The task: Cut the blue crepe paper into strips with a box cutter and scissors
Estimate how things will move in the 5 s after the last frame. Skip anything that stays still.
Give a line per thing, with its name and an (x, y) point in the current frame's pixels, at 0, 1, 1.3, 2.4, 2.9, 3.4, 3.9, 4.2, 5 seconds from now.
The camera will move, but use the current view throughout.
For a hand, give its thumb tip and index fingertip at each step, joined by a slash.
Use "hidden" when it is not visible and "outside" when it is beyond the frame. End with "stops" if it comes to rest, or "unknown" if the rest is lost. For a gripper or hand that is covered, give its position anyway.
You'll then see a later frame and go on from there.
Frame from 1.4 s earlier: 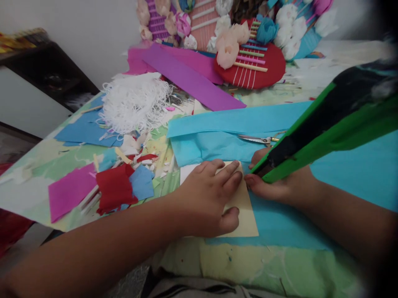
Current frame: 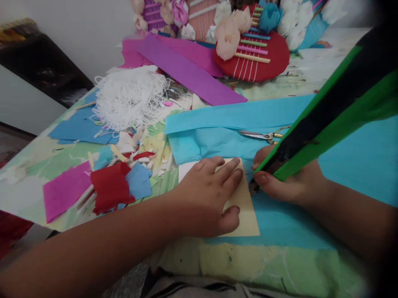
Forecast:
green and black box cutter: (330, 116) (326, 119) (329, 136) (331, 122) (328, 126) (324, 141) (397, 105) (376, 105) (350, 122)
left hand: (236, 209)/(239, 174) (235, 210)/(240, 172) (236, 211)/(241, 174) (235, 210)/(240, 172) (235, 210)/(240, 172) (236, 209)/(241, 174) (240, 212)/(241, 171) (243, 217)/(241, 170) (242, 216)/(241, 171)
right hand: (250, 174)/(275, 179) (250, 178)/(269, 183) (249, 185)/(267, 188) (253, 182)/(275, 185) (252, 182)/(266, 186) (245, 192)/(269, 193) (311, 133)/(317, 167) (263, 172)/(276, 189) (259, 174)/(272, 190)

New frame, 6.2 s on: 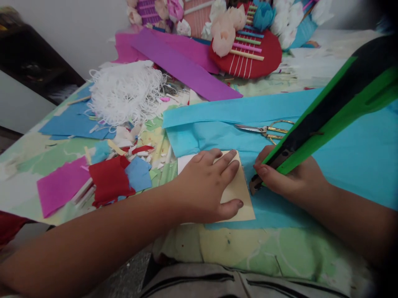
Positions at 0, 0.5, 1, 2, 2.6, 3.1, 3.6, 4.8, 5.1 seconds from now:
green and black box cutter: (326, 113) (325, 116) (324, 112) (323, 146) (316, 119) (326, 134) (322, 119) (327, 128) (327, 122)
right hand: (253, 167)/(267, 176) (249, 174)/(267, 180) (253, 167)/(274, 179) (250, 180)/(266, 185) (254, 171)/(272, 184) (252, 180)/(266, 186) (254, 173)/(269, 181) (253, 183)/(268, 187) (258, 176)/(271, 185)

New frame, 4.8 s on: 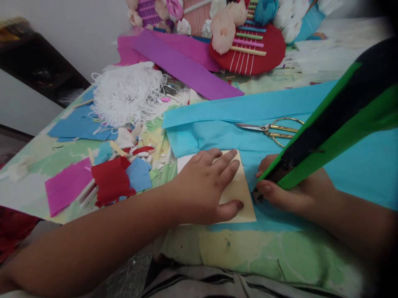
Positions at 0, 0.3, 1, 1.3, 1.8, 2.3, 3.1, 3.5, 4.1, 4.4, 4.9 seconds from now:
green and black box cutter: (333, 124) (332, 118) (324, 112) (321, 110) (328, 127) (323, 118) (314, 110) (303, 111) (310, 108) (309, 107) (308, 110)
right hand: (253, 183)/(270, 187) (258, 176)/(273, 185) (255, 174)/(274, 186) (255, 172)/(278, 184) (250, 187)/(268, 193) (255, 181)/(269, 190) (254, 173)/(273, 188) (250, 179)/(267, 191) (250, 177)/(265, 189) (250, 179)/(264, 191) (251, 181)/(266, 191)

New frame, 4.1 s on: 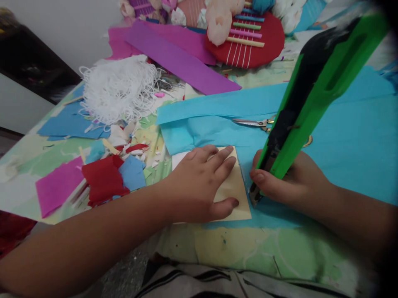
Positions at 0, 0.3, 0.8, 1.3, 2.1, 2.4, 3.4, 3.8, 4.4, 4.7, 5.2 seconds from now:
green and black box cutter: hidden hidden (301, 104) hidden hidden hidden (306, 153) hidden hidden hidden outside
pale yellow card: (233, 187) (233, 187) (233, 187) (233, 187) (233, 187) (233, 187) (233, 187) (233, 187) (233, 187) (233, 187) (205, 180)
left hand: (233, 201)/(234, 161) (233, 200)/(234, 160) (234, 200)/(234, 160) (234, 200)/(234, 160) (234, 200)/(235, 158) (234, 202)/(235, 160) (233, 199)/(234, 160) (233, 202)/(234, 160) (232, 208)/(230, 170) (227, 203)/(228, 160) (219, 187)/(193, 149)
right hand: (246, 175)/(261, 187) (245, 177)/(260, 188) (247, 178)/(262, 188) (248, 182)/(264, 188) (245, 185)/(263, 192) (256, 171)/(279, 184) (249, 191)/(268, 197) (251, 170)/(272, 185) (287, 116)/(278, 142) (360, 77)/(352, 113) (347, 127)/(382, 137)

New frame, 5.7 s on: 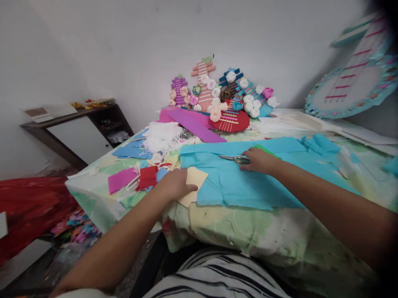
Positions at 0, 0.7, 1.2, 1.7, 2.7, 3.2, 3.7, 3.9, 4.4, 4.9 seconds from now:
gold-handled scissors: (238, 159) (241, 162) (236, 156) (231, 164) (257, 208) (249, 192) (242, 178) stops
pale yellow card: (193, 184) (171, 176) stops
left hand: (196, 186)/(187, 176) (210, 203)/(210, 185) (211, 200)/(212, 201) (209, 200)/(209, 200) (208, 200)/(208, 201) (209, 200)/(209, 201) (209, 198)/(209, 199) stops
right hand: (241, 168)/(244, 163) (244, 168)/(247, 164) (225, 163)/(229, 154) (224, 162)/(227, 164) (259, 217)/(255, 207) unknown

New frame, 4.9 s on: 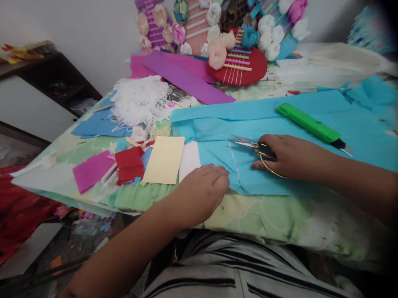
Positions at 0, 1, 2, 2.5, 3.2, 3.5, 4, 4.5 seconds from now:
gold-handled scissors: (259, 147) (252, 184) (243, 162) (242, 160) (242, 158) (244, 156) (250, 156) (275, 186)
light blue crepe paper sheet: (286, 132) (284, 148) (280, 144) (281, 143) (282, 143) (284, 142) (285, 142) (300, 146)
left hand: (224, 188)/(225, 187) (231, 187)/(232, 187) (234, 187)/(229, 172) (234, 186)/(228, 173) (231, 181)/(231, 175) (234, 185)/(230, 175) (233, 185)/(231, 183) (251, 197)/(255, 170)
right hand: (252, 165)/(258, 148) (251, 194)/(246, 183) (245, 177)/(243, 168) (243, 175)/(241, 167) (243, 172)/(242, 164) (243, 170)/(243, 163) (246, 171)/(247, 162) (260, 179)/(261, 196)

